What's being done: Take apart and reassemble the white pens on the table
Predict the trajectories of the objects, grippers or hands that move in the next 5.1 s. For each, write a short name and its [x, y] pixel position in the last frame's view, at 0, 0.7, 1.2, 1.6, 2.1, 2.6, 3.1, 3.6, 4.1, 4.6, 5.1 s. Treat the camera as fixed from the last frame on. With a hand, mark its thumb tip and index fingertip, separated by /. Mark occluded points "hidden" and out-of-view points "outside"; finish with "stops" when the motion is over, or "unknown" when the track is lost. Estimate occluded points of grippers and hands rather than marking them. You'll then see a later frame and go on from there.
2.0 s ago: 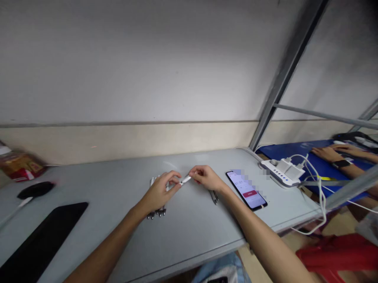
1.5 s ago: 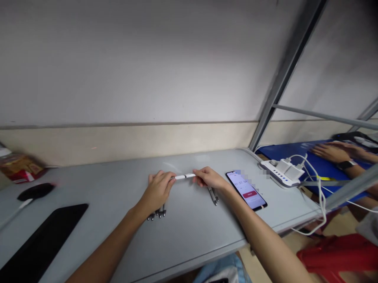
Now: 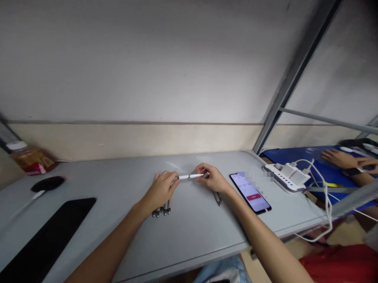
white pen with gray grip: [187, 177] [189, 174] [190, 175] [187, 177] [185, 177] [185, 179] [186, 178] [186, 178] [183, 180] [209, 171] [211, 170]
right hand: [197, 179]/[196, 174] [204, 175]/[198, 174] [204, 174]/[199, 172] [197, 176]/[193, 174] [197, 172]/[193, 177] [196, 178]/[196, 180] [195, 182]/[194, 176] [197, 176]/[196, 179] [192, 179]/[191, 187] [210, 160]/[207, 154] [211, 158]/[208, 154]

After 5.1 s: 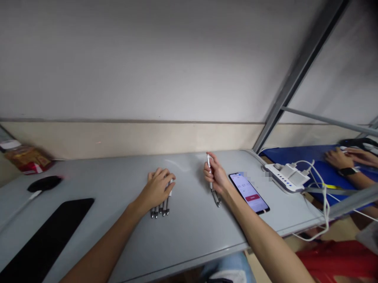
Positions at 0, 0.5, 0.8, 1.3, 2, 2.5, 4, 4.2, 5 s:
white pen with gray grip: [210, 171] [212, 167] [211, 171] [211, 179] [209, 197] [214, 205] stops
white pen with gray grip: [169, 198] [169, 198] [169, 198] [169, 198] [169, 198] [169, 198] [186, 178] stops
right hand: [210, 158]/[208, 154] [212, 157]/[210, 152] [213, 157]/[212, 150] [214, 157]/[213, 152] [204, 177]/[203, 175] [205, 177]/[203, 173] [197, 172]/[199, 187] [194, 177]/[194, 184] [196, 176]/[194, 176]

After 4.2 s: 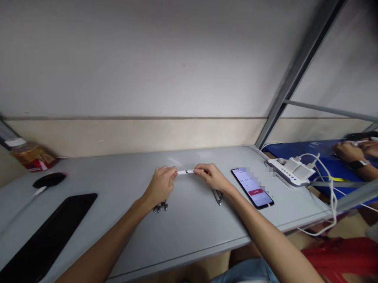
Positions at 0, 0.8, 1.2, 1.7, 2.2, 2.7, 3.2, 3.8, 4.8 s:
left hand: [172, 174]/[175, 180] [179, 175]/[179, 177] [178, 175]/[179, 178] [175, 174]/[182, 171] [177, 175]/[181, 175] [177, 174]/[180, 174] [175, 171]/[175, 166] [176, 171]/[175, 179] [177, 176]/[177, 183]
right hand: [194, 171]/[195, 178] [197, 170]/[196, 170] [196, 172]/[195, 177] [205, 167]/[199, 165] [199, 171]/[193, 168] [196, 168]/[195, 180] [199, 163]/[196, 170] [198, 166]/[193, 167] [196, 167]/[195, 175]

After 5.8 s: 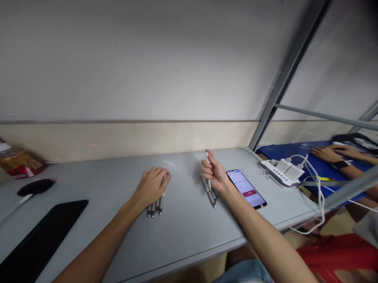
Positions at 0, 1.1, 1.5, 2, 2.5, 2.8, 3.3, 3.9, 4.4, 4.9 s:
white pen with gray grip: [209, 171] [198, 179] [205, 190] [207, 198] stops
white pen with gray grip: [161, 201] [161, 201] [161, 201] [168, 197] [172, 193] [165, 199] [173, 178] [177, 175] [177, 172] [177, 175]
left hand: [170, 177]/[169, 179] [170, 182]/[170, 181] [171, 183]/[172, 183] [173, 186]/[173, 186] [178, 179]/[181, 177] [184, 184]/[185, 180] [176, 178]/[178, 178] [167, 178]/[171, 184] [175, 179]/[174, 182] [174, 179]/[175, 181]
right hand: [209, 156]/[208, 153] [197, 164]/[194, 165] [196, 175]/[197, 175] [196, 178]/[196, 171] [193, 170]/[190, 164] [184, 180]/[181, 180] [191, 172]/[193, 183] [189, 175]/[192, 180] [191, 175]/[190, 170] [191, 176]/[190, 178]

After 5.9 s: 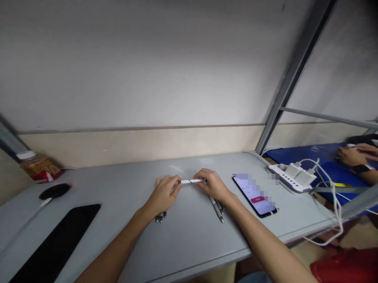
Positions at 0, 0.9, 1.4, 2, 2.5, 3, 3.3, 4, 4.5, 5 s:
white pen with gray grip: [187, 182] [190, 178] [188, 179] [189, 180] [188, 178] [188, 177] [187, 177] [187, 181] [189, 177] [215, 173]
left hand: [181, 184]/[181, 186] [179, 183]/[183, 182] [181, 184]/[184, 186] [180, 183]/[184, 183] [177, 178]/[180, 178] [178, 178]/[179, 181] [178, 178]/[180, 185] [178, 183]/[180, 189] [180, 182]/[183, 184] [169, 185]/[170, 185]
right hand: [197, 182]/[193, 181] [201, 178]/[196, 174] [198, 179]/[192, 176] [196, 182]/[193, 180] [199, 174]/[198, 179] [198, 175]/[196, 178] [198, 175]/[196, 178] [196, 179]/[192, 178] [199, 175]/[198, 176] [217, 158]/[215, 153]

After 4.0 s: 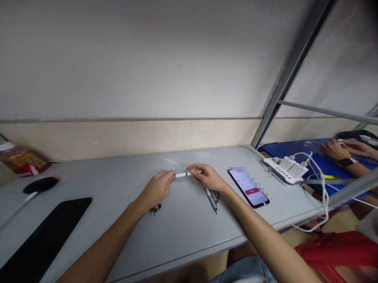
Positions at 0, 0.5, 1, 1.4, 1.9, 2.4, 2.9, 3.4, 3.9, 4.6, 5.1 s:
white pen with gray grip: [182, 175] [185, 170] [211, 167] [211, 171] [211, 169] [212, 168] [207, 167] [203, 192] [207, 198] stops
left hand: [173, 177]/[175, 183] [175, 176]/[178, 177] [164, 179]/[164, 178] [163, 180]/[164, 180] [163, 180]/[164, 180] [162, 176]/[161, 175] [165, 179]/[165, 175] [166, 179]/[164, 174] [165, 178]/[164, 174] [165, 177]/[160, 179] [165, 178]/[161, 179]
right hand: [191, 172]/[187, 172] [195, 168]/[193, 170] [212, 151]/[211, 147] [211, 153]/[210, 150] [210, 153]/[209, 149] [212, 152]/[212, 148] [208, 154]/[203, 150] [192, 183]/[196, 179] [197, 189]/[197, 178] [203, 171]/[203, 168] [205, 171]/[204, 168]

